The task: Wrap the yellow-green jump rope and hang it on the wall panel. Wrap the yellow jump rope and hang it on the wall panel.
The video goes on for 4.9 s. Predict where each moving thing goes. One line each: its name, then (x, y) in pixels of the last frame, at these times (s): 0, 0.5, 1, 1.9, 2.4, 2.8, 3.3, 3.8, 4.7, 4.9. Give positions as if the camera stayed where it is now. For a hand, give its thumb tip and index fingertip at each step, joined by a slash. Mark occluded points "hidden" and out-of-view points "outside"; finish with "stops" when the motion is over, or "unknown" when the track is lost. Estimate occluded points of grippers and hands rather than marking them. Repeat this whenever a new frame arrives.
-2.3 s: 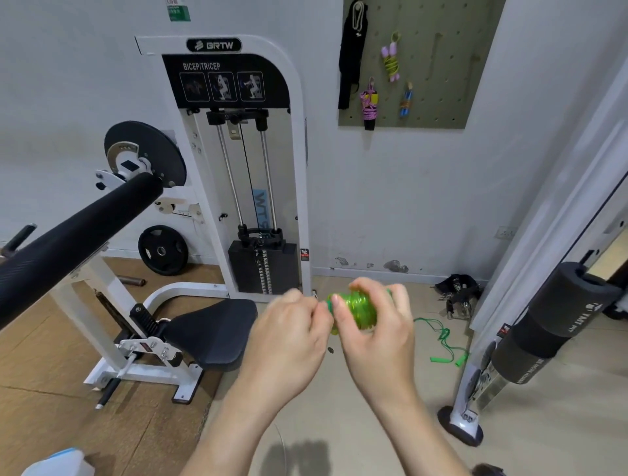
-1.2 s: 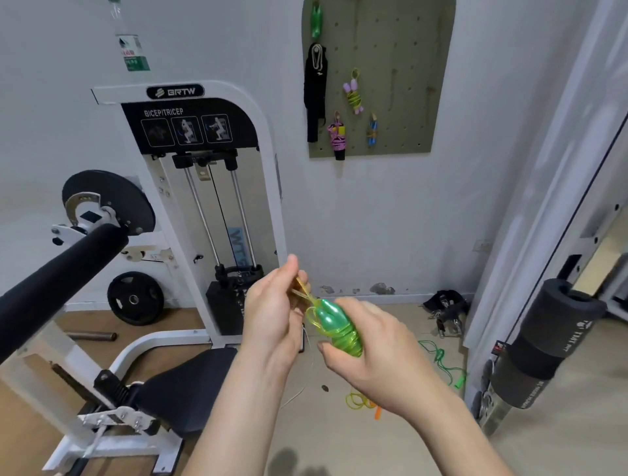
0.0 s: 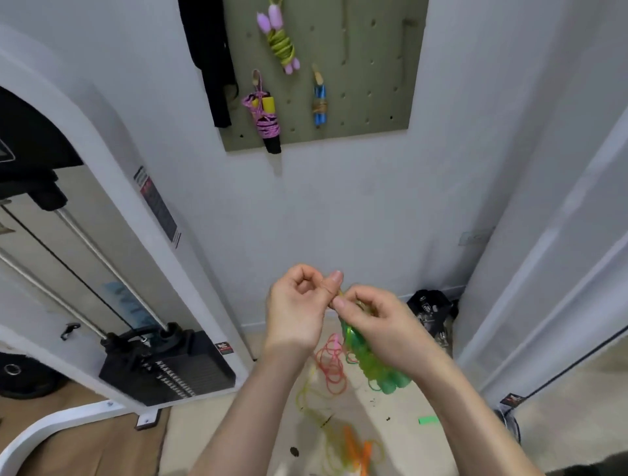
yellow-green jump rope with green handles: (371, 359) (341, 200) (374, 139) (360, 31) (346, 30) (344, 33) (347, 40) (347, 25) stops
left hand: (336, 271)/(324, 286) (322, 137)/(323, 144) (361, 74)/(359, 80) outside outside outside outside (363, 25)/(366, 39) (338, 341)/(350, 338) (331, 383)/(339, 386)
right hand: (334, 297)/(346, 319) (332, 152)/(325, 158) (360, 84)/(359, 94) outside outside outside outside (377, 34)/(370, 30) (384, 346)/(379, 342) (373, 400)/(368, 392)

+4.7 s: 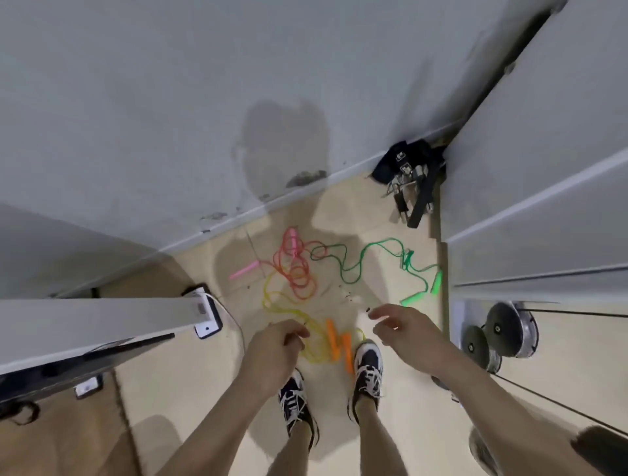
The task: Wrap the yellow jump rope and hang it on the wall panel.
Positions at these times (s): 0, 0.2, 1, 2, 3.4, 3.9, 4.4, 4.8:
yellow jump rope with orange handles: (338, 345) (338, 345) (355, 344) (380, 322) hidden hidden hidden hidden
left hand: (293, 342)/(313, 339) (296, 353)/(308, 352) (347, 334)/(348, 350) outside/(274, 439) unknown
right hand: (378, 328)/(367, 323) (358, 356)/(350, 346) (347, 339)/(347, 336) (568, 308)/(554, 326) unknown

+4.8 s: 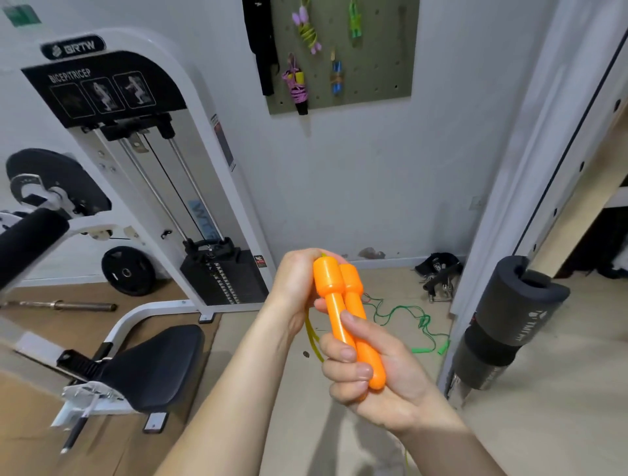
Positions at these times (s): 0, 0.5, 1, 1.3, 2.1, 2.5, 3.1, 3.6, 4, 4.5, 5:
yellow jump rope with orange handles: (346, 314) (336, 334) (332, 360) (335, 346) (341, 299) (317, 332) (347, 275) (342, 271) (340, 303) (347, 254) (358, 259)
left hand: (336, 261)/(350, 265) (326, 255)/(351, 271) (322, 276)/(356, 298) (310, 269)/(343, 299) (304, 309)/(291, 343) (236, 235)/(290, 274) (313, 292)/(323, 269) (315, 291)/(302, 303) (255, 218)/(305, 212) (336, 268)/(341, 285) (330, 284)/(334, 275)
right hand: (335, 320)/(312, 305) (313, 333)/(306, 332) (303, 356)/(313, 381) (302, 336)/(310, 360) (332, 318)/(347, 326) (295, 350)/(287, 373) (321, 290)/(332, 298) (332, 289)/(346, 297) (312, 311)/(315, 339) (312, 268)/(320, 266) (359, 284)/(364, 288)

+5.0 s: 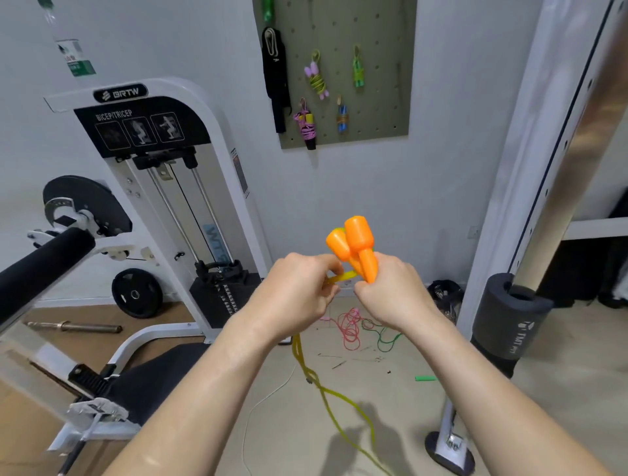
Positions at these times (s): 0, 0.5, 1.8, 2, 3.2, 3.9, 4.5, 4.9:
yellow jump rope with orange handles: (362, 261) (355, 303) (355, 288) (339, 288) (350, 289) (311, 356) (310, 280) (334, 267)
left hand: (339, 280)/(342, 273) (349, 290)/(354, 273) (333, 267)/(341, 279) (317, 260)/(323, 289) (329, 322)/(332, 321) (340, 317)/(335, 310) (323, 281)/(333, 315) (331, 274)/(328, 293)
right hand: (363, 283)/(367, 285) (365, 322)/(362, 319) (384, 284)/(333, 292) (356, 268)/(323, 294) (340, 296)/(360, 307) (295, 366)/(339, 380) (308, 255)/(329, 317) (360, 230)/(333, 289)

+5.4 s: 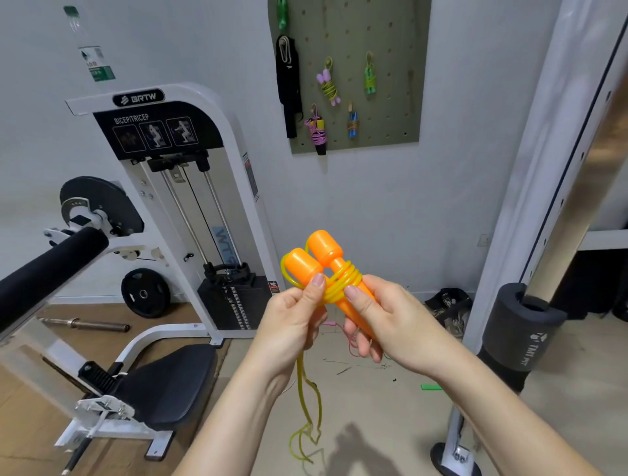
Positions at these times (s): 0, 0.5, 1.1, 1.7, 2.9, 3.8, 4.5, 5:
yellow jump rope with orange handles: (339, 281) (360, 271) (333, 332) (351, 370) (370, 291) (357, 368) (356, 301) (356, 329)
left hand: (324, 274)/(318, 307) (352, 318)/(346, 322) (341, 291)/(334, 299) (360, 325)/(360, 343) (364, 359)/(375, 361) (362, 313)/(343, 344) (354, 328)/(370, 343) (366, 429)/(365, 403)
right hand: (345, 284)/(347, 307) (362, 276)/(374, 293) (339, 310)/(366, 337) (348, 347)/(372, 375) (394, 269)/(396, 293) (357, 290)/(373, 346) (390, 275)/(381, 302) (386, 286)/(387, 318)

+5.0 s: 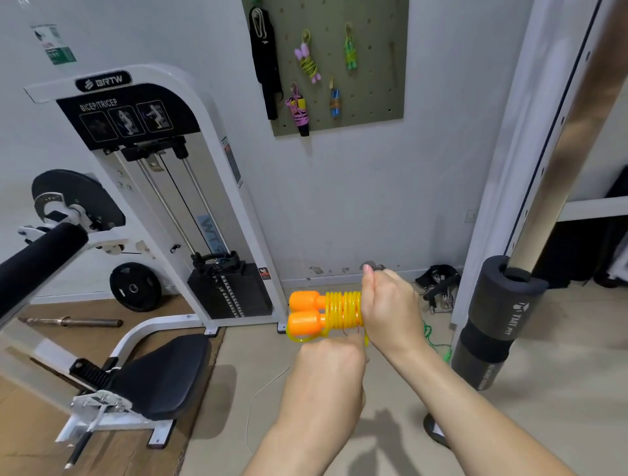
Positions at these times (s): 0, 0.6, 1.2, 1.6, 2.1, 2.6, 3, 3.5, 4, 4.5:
yellow jump rope with orange handles: (339, 310) (342, 357) (344, 301) (328, 295) (345, 300) (348, 346) (334, 303) (357, 299) (365, 303) (347, 330)
left hand: (351, 407)/(348, 382) (354, 305)/(357, 318) (364, 327)/(367, 327) (354, 298)/(355, 331) (350, 335)/(339, 341) (345, 323)/(344, 313) (323, 278)/(329, 271) (336, 287)/(331, 257) (332, 282)/(334, 294) (320, 313)/(345, 332)
right hand: (367, 265)/(369, 297) (352, 268)/(384, 315) (390, 269)/(372, 300) (396, 258)/(370, 297) (378, 245)/(387, 275) (331, 267)/(359, 294) (345, 263)/(337, 249) (355, 269)/(339, 269) (355, 275)/(335, 277) (349, 285)/(286, 268)

